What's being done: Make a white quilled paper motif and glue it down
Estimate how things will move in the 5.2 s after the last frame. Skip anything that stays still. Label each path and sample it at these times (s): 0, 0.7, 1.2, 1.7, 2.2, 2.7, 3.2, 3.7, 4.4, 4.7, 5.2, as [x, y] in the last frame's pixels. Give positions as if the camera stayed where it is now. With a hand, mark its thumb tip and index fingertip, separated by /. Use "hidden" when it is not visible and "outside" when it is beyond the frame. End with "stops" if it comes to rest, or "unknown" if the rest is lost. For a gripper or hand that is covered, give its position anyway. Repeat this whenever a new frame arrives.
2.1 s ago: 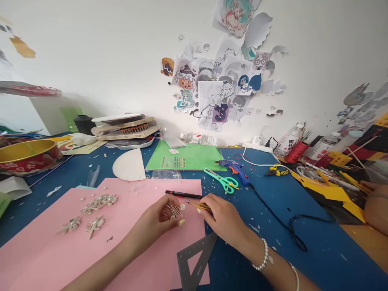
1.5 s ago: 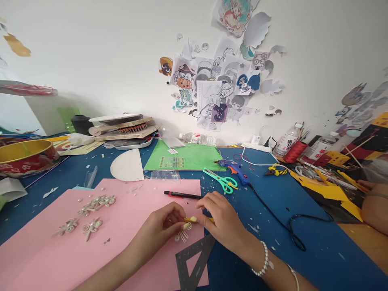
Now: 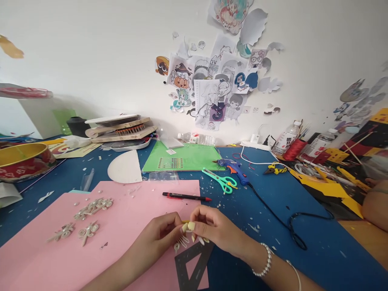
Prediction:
white quilled paper strip: [183, 239] [177, 253] [174, 247] [172, 243] [172, 240] [172, 238] [170, 235] [168, 231] [166, 233] [165, 233] [166, 226]
left hand: [189, 223]/[180, 241] [188, 230]/[176, 249] [184, 225]/[173, 243] [181, 223]/[169, 242] [183, 220]/[170, 239] [183, 218]/[171, 237] [181, 216]/[169, 234] [178, 215]/[166, 228] [181, 215]/[168, 234] [177, 213]/[166, 233] [176, 207]/[167, 226]
right hand: [189, 230]/[192, 230] [191, 249]/[202, 246] [194, 228]/[200, 229] [192, 227]/[191, 238] [192, 221]/[195, 231] [196, 214]/[197, 220] [194, 218]/[194, 217] [193, 218]/[194, 219] [193, 229]/[197, 227] [198, 223]/[200, 225] [202, 208]/[204, 214]

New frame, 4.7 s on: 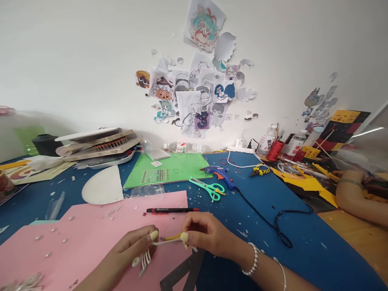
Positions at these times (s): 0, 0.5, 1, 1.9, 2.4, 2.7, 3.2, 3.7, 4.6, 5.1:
white quilled paper strip: [145, 257] [147, 248] [148, 249] [147, 275] [140, 281] [138, 285] [153, 273] [148, 261] [147, 267] [147, 268]
yellow tweezers: [174, 238] [174, 238] [174, 238] [174, 238] [174, 238] [174, 238] [174, 238] [179, 238] [182, 224] [179, 227]
left hand: [160, 231]/[148, 256] [159, 225]/[149, 248] [162, 229]/[150, 249] [168, 246]/[167, 263] [168, 249]/[159, 269] [169, 251]/[163, 268] [170, 257]/[159, 267] [162, 234]/[160, 240] [159, 233]/[168, 216] [160, 234]/[170, 215]
right hand: [182, 240]/[185, 241] [187, 222]/[189, 227] [188, 222]/[184, 226] [186, 232]/[176, 231] [182, 238]/[173, 237] [181, 239]/[173, 238] [182, 240]/[173, 240] [181, 248]/[183, 234] [186, 226]/[177, 223] [186, 229]/[175, 226]

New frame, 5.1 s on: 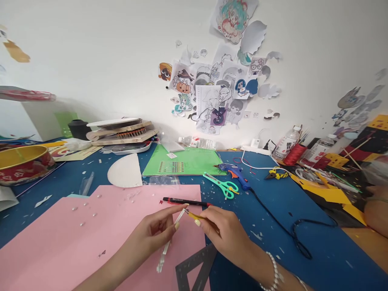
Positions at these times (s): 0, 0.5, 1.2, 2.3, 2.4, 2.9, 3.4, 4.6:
white quilled paper strip: [166, 250] [166, 248] [163, 252] [169, 257] [169, 259] [170, 259] [167, 261] [165, 261]
yellow tweezers: [198, 217] [197, 217] [197, 220] [190, 229] [189, 230] [188, 230] [187, 231] [197, 230]
left hand: [178, 221]/[186, 205] [180, 222]/[187, 205] [181, 224]/[189, 214] [186, 224]/[176, 239] [186, 224]/[173, 240] [187, 221]/[176, 239] [185, 220]/[175, 238] [185, 227]/[182, 237]
right hand: [202, 220]/[192, 215] [202, 220]/[193, 220] [202, 222]/[204, 235] [199, 236]/[192, 224] [199, 239]/[191, 225] [198, 238]/[190, 225] [197, 236]/[190, 225] [195, 230]/[195, 243]

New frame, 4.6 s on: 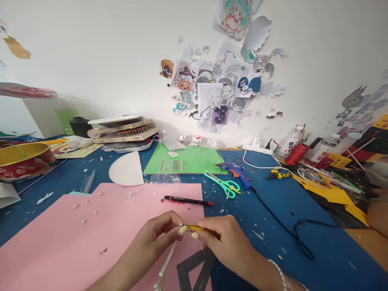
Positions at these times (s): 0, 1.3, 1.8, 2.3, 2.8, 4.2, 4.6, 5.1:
white quilled paper strip: [167, 260] [170, 266] [170, 266] [170, 263] [170, 264] [173, 262] [178, 259] [175, 255]
left hand: [187, 226]/[184, 236] [186, 230]/[180, 247] [186, 233]/[183, 245] [185, 232]/[179, 245] [185, 231]/[180, 245] [187, 234]/[184, 246] [188, 233]/[188, 241] [181, 235]/[185, 241]
right hand: [197, 230]/[197, 242] [196, 234]/[196, 238] [199, 235]/[207, 241] [198, 234]/[204, 241] [198, 235]/[200, 237] [198, 235]/[194, 228] [200, 234]/[197, 238] [195, 239]/[191, 239]

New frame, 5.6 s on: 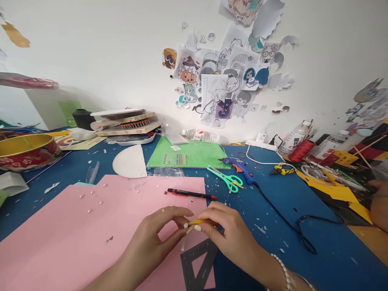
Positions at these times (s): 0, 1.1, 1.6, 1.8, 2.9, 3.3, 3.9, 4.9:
white quilled paper strip: [185, 237] [186, 229] [188, 224] [187, 224] [183, 224] [184, 230] [184, 236] [185, 226]
yellow tweezers: [199, 222] [200, 223] [202, 220] [200, 220] [209, 218] [206, 222] [207, 230] [208, 228]
left hand: [187, 227]/[192, 216] [183, 224]/[190, 229] [185, 221]/[194, 223] [185, 220]/[194, 222] [188, 224]/[191, 202] [191, 234]/[194, 216] [193, 245]/[198, 222] [190, 222]/[192, 225]
right hand: [200, 224]/[193, 222] [200, 225]/[194, 230] [200, 223]/[195, 225] [200, 223]/[194, 223] [203, 220]/[198, 226] [202, 226]/[196, 230] [198, 238]/[199, 236] [199, 235]/[199, 231]

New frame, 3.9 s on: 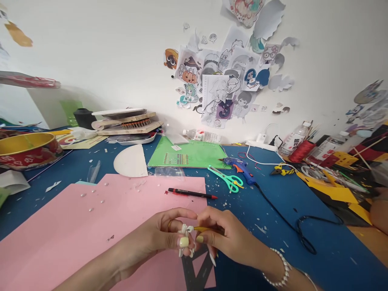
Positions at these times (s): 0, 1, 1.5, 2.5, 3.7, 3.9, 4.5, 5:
white quilled paper strip: [185, 234] [186, 225] [185, 222] [186, 240] [187, 227] stops
yellow tweezers: [207, 230] [208, 227] [209, 225] [205, 237] [205, 221] [206, 219] [215, 227] [217, 232]
left hand: [194, 243]/[199, 221] [191, 221]/[192, 224] [193, 229]/[193, 239] [195, 252]/[195, 266] [195, 239]/[195, 252] [196, 238]/[197, 251] [195, 237]/[195, 250] [195, 240]/[194, 252]
right hand: [198, 237]/[199, 235] [200, 235]/[200, 230] [199, 234]/[197, 236] [197, 250]/[196, 248] [206, 221]/[198, 230] [208, 219]/[199, 227] [208, 215]/[205, 237] [210, 215]/[208, 244]

